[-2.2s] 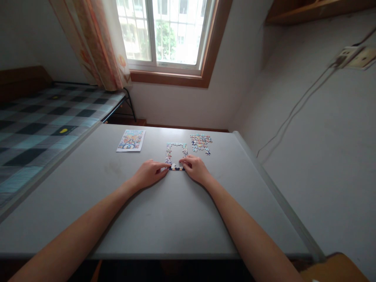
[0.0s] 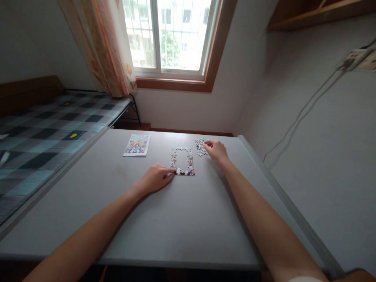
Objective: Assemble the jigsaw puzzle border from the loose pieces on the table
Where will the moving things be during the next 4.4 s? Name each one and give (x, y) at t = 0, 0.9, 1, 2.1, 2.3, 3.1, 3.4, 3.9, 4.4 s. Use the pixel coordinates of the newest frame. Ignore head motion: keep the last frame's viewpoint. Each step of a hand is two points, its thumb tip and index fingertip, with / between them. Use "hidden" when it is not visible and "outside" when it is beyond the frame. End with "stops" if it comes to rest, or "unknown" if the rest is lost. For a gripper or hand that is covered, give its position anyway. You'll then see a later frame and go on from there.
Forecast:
small blue and white jigsaw piece: hidden hidden hidden (195, 138) (194, 146) (196, 157) (194, 159) (192, 160) (192, 161)

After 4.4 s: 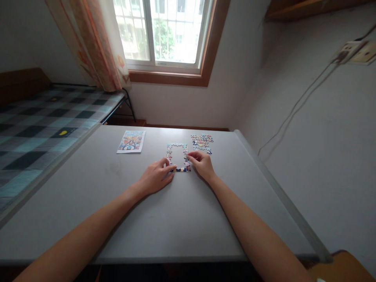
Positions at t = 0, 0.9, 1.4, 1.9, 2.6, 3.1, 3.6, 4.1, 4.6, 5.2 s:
small blue and white jigsaw piece: (188, 157) (178, 165) stops
right hand: (188, 156)/(187, 157) (179, 163)/(177, 164) (177, 165)/(176, 165) (178, 165)/(176, 165) (180, 166)/(177, 167) (187, 161)/(183, 160) stops

